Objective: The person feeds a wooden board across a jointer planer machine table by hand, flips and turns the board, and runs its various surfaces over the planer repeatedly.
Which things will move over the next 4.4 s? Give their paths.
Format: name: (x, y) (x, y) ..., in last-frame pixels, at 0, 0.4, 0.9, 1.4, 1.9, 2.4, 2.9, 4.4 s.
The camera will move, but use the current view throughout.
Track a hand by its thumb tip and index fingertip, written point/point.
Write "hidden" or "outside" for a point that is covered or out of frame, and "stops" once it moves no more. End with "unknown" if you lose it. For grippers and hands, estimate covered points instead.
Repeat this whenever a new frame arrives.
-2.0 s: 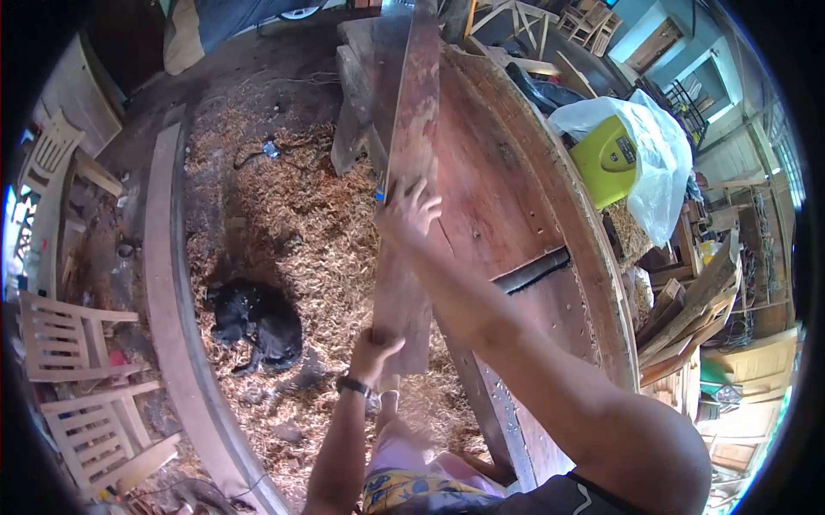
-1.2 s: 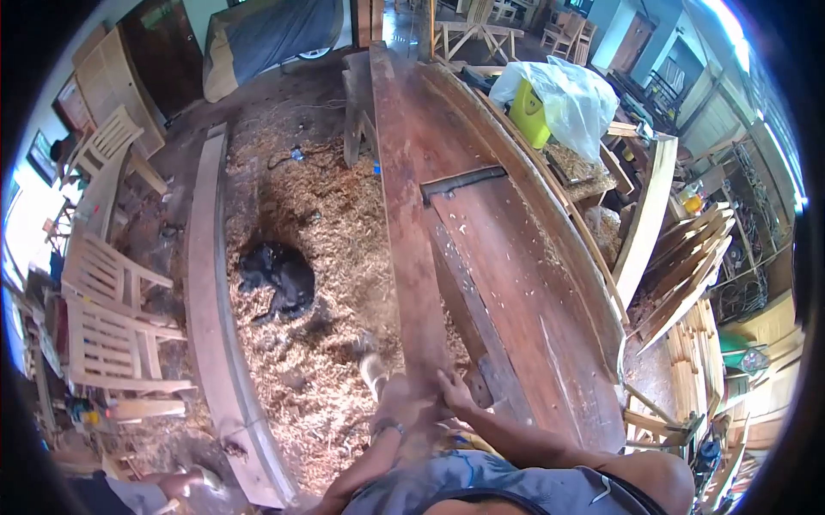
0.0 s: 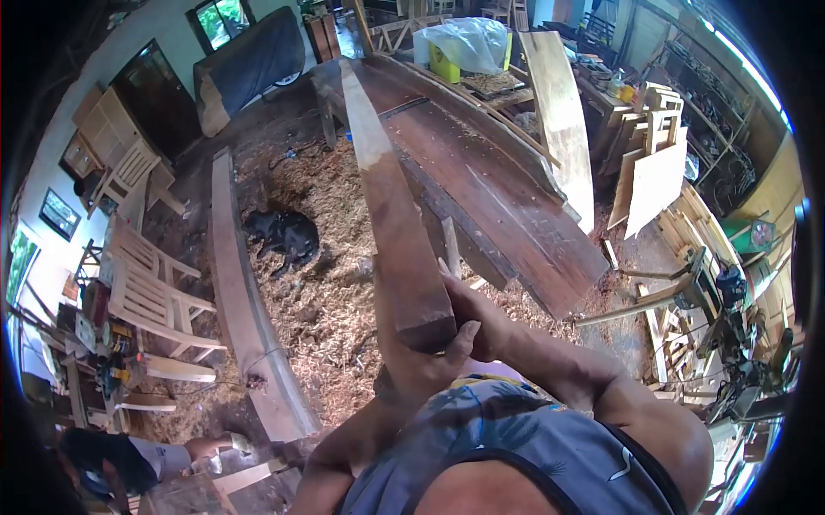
long wooden board with a dark patch: (374, 161) (440, 194) (599, 283) (563, 275) (477, 221) (462, 214) (414, 214) (389, 217)
left hand: (463, 334)/(396, 270) (529, 359)/(432, 295) (640, 415)/(579, 373) (623, 413)/(597, 377) (490, 328)/(501, 322) (429, 283)/(479, 258) (411, 272)/(473, 244) (427, 356)/(449, 351)
right hand: (437, 260)/(398, 269) (509, 286)/(448, 287) (608, 343)/(553, 349) (596, 370)/(559, 378) (505, 327)/(513, 296) (503, 365)/(529, 257) (469, 348)/(512, 250) (434, 353)/(427, 325)

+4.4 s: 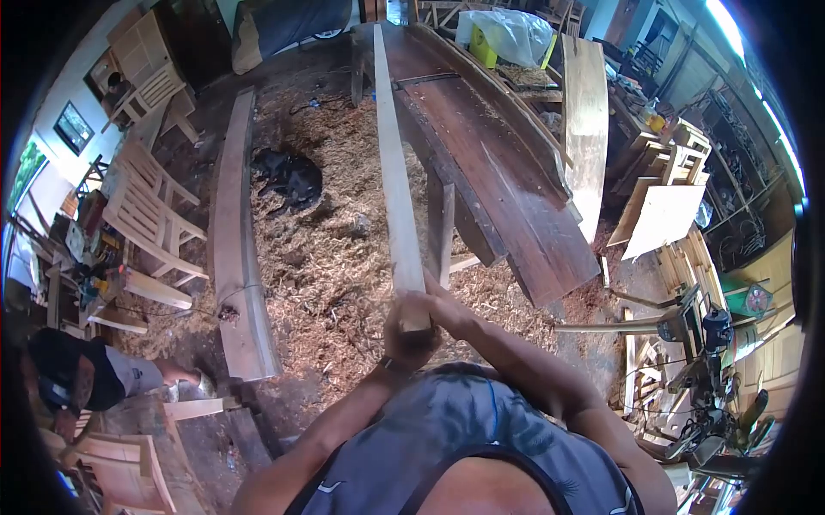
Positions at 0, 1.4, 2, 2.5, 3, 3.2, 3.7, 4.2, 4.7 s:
long wooden board with a dark patch: (392, 154) (401, 159) (469, 172) (536, 194) (534, 217) (529, 216) (516, 251) (532, 299) (545, 311)
left hand: (397, 301)/(421, 303) (440, 329)/(429, 301) (471, 311)/(523, 333) (562, 338)/(560, 361) (552, 247)/(513, 245) (545, 228)/(503, 230) (537, 277)/(527, 277) (567, 341)/(560, 341) (585, 332)/(574, 307)
right hand: (404, 294)/(404, 268) (400, 289)/(408, 277) (513, 304)/(496, 287) (590, 350)/(573, 330) (603, 401)/(590, 381) (604, 413)/(595, 379) (601, 423)/(589, 433) (615, 470)/(602, 480) (614, 473)/(602, 479)

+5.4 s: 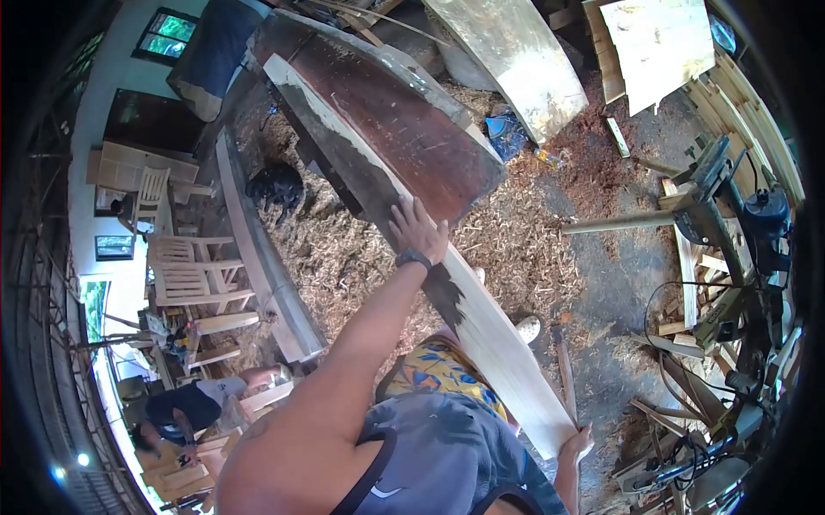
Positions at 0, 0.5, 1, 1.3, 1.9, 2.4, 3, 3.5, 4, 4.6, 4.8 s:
long wooden board with a dark patch: (412, 232) (381, 183) (344, 130) (331, 118) (321, 111) (322, 111) (287, 89) (257, 81) (256, 82) (244, 75) (249, 76)
left hand: (443, 223)/(412, 196) (402, 168)/(377, 148) (353, 113)/(337, 100) (338, 95)/(325, 86) (358, 141)/(336, 136) (339, 178)/(334, 188) (345, 180)/(339, 191) (348, 178)/(341, 186) stops
right hand: (590, 422)/(576, 425) (568, 374)/(553, 380) (508, 275)/(494, 293) (474, 225)/(473, 246) (405, 256)/(419, 210) (414, 256)/(419, 205) (354, 174)/(363, 136) (315, 124)/(314, 92) (309, 117)/(308, 87) (297, 104)/(294, 77) (305, 111)/(310, 84)

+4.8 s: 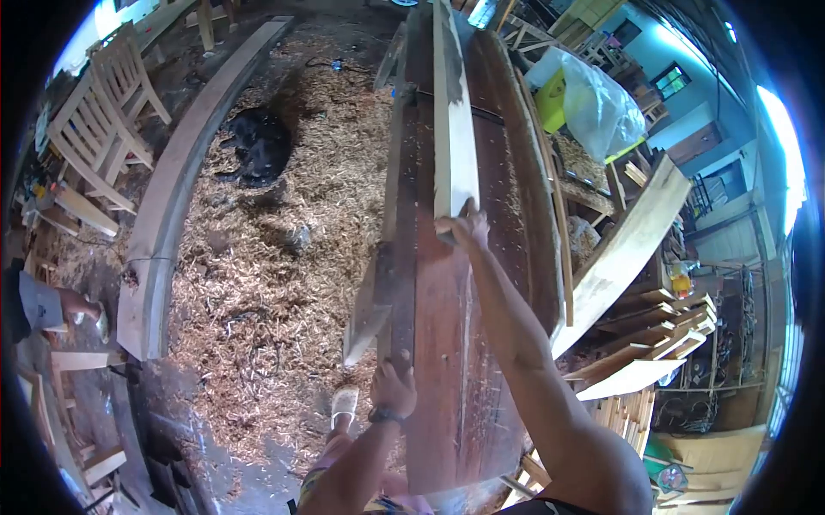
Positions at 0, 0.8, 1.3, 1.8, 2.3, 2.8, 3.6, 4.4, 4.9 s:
long wooden board with a dark patch: (452, 88) (468, 358) (438, 473) (424, 483) (444, 477) (462, 428) (465, 195) (451, 85) (445, 67)
left hand: (410, 371)/(385, 361) (453, 413)/(415, 386) outside outside outside (466, 447)/(419, 442) (401, 279)/(383, 254) (409, 287)/(388, 257) (409, 285)/(388, 258)
right hand: (438, 225)/(470, 198) outside outside outside outside outside (428, 391)/(473, 357) (436, 199)/(472, 164) (427, 171)/(461, 142)

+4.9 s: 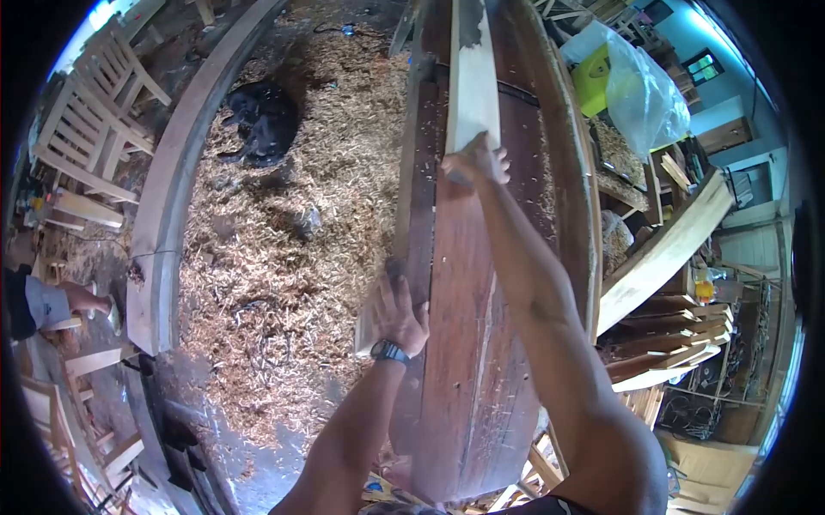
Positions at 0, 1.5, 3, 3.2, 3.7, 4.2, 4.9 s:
long wooden board with a dark patch: (472, 39) (435, 478) (463, 430) (479, 376) (492, 191) (474, 81) (434, 16)
left hand: (422, 305)/(399, 274) outside (450, 432)/(420, 418) (458, 391)/(420, 378) (418, 291)/(391, 263) (423, 299)/(393, 266) (425, 304)/(396, 271)
right hand: (447, 168)/(490, 131) outside outside outside/(457, 514) (434, 413)/(493, 375) (462, 255)/(512, 201) (404, 141)/(451, 106)

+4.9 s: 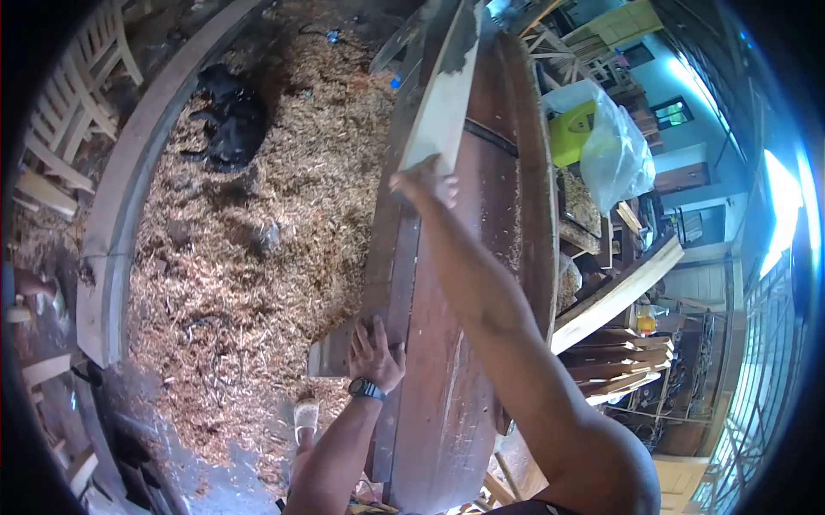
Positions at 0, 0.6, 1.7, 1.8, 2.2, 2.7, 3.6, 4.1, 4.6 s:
long wooden board with a dark patch: (452, 62) (482, 185) outside outside (245, 464) (244, 441) (286, 348) (313, 336) (365, 459)
left hand: (400, 347)/(375, 316) (374, 341)/(363, 316) outside outside outside outside (187, 455)/(198, 461) (209, 457)/(210, 457) (218, 476)/(225, 475)
right hand: (395, 187)/(445, 156) (441, 400)/(465, 351) outside outside outside (287, 433)/(270, 422) (278, 361)/(255, 361) (264, 399)/(240, 398) (274, 497)/(253, 489)

